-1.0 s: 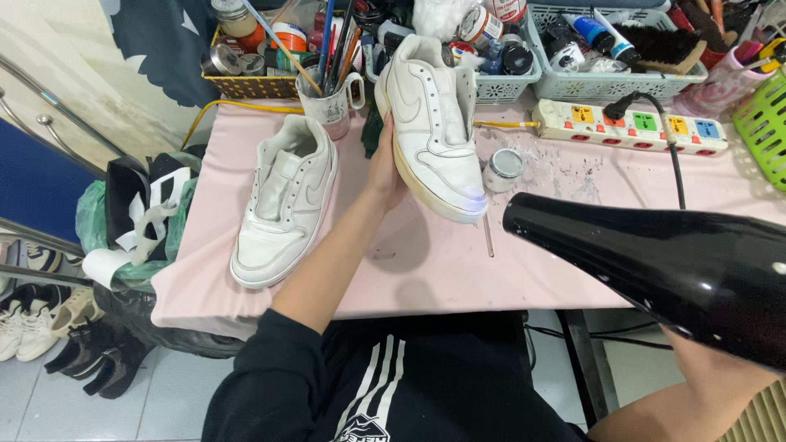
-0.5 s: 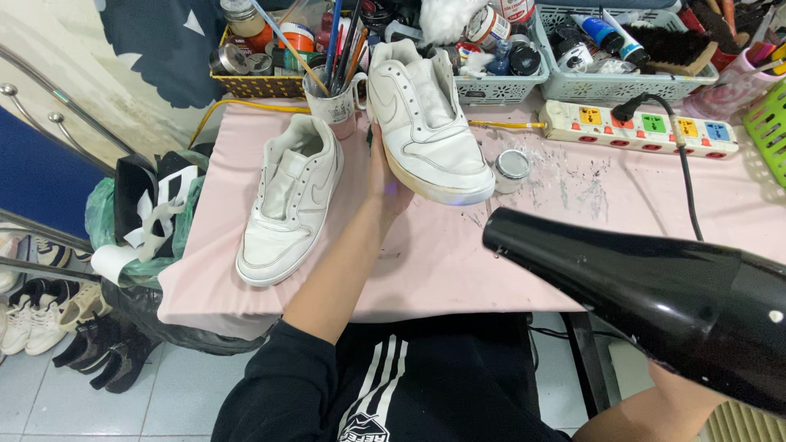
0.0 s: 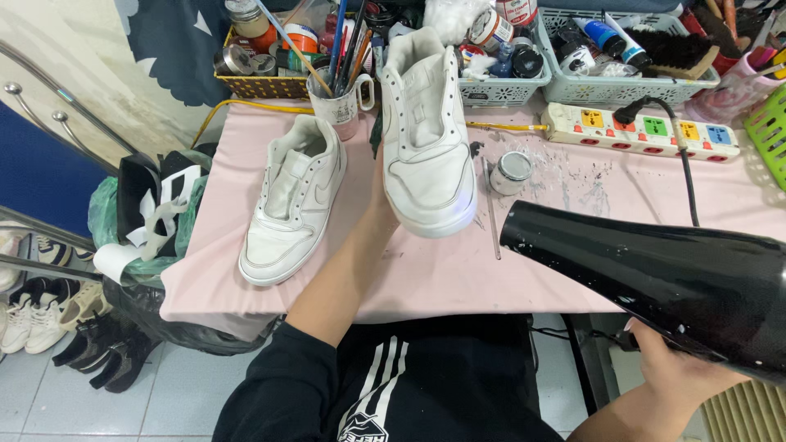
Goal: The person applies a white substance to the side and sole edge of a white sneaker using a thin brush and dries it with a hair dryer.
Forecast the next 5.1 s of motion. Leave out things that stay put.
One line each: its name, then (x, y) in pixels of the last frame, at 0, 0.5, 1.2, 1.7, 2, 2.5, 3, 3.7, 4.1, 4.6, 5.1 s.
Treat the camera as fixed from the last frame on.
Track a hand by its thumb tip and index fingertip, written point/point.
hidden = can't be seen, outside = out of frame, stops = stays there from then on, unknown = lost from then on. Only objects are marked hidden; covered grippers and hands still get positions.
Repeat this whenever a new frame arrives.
white sneaker: (426, 135) (425, 147) (416, 148) (419, 135) (414, 116) (380, 119) (411, 149) (436, 181) stops
black hair dryer: (675, 285) (654, 300) (656, 266) (669, 269) (695, 289) (687, 252) (634, 165) (626, 173) stops
left hand: (394, 133)/(422, 115) (436, 148)/(451, 116) (416, 134)/(457, 122) (440, 150)/(448, 122) (354, 141)/(393, 108) (340, 163)/(360, 123) (402, 135)/(442, 121) (418, 169)/(470, 179) (430, 187)/(474, 192) (414, 188)/(458, 195) (416, 178)/(454, 177)
right hand: (633, 306)/(760, 310) (607, 317)/(689, 288) (610, 288)/(654, 274) (627, 292)/(697, 286) (649, 310)/(742, 307) (644, 279)/(705, 295) (608, 199)/(644, 198) (526, 172)/(519, 120) (518, 158)/(519, 130) (514, 160)/(516, 133) (492, 175)/(509, 138)

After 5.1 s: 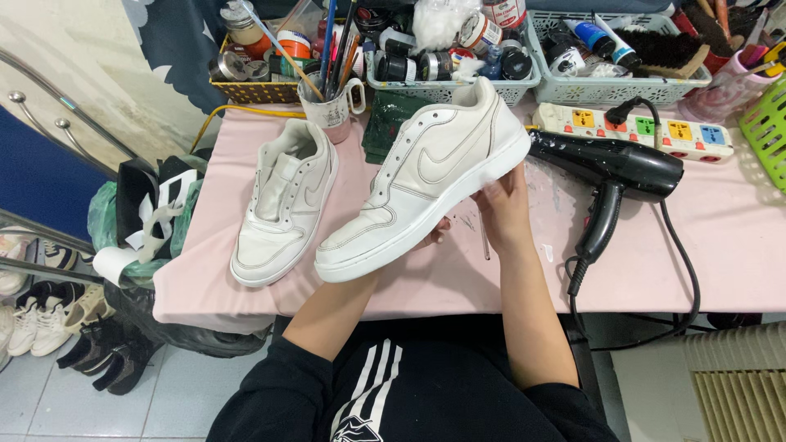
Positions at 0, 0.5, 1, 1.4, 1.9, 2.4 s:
left hand: (408, 179)/(446, 178) (396, 177)/(433, 173) (402, 181)/(443, 177) (416, 175)/(459, 171) (383, 159)/(409, 156) (409, 170)/(404, 150)
right hand: (483, 175)/(500, 139) (470, 201)/(506, 142) (464, 191)/(492, 139) (471, 180)/(490, 137) (463, 177)/(501, 107) (440, 163)/(471, 100)

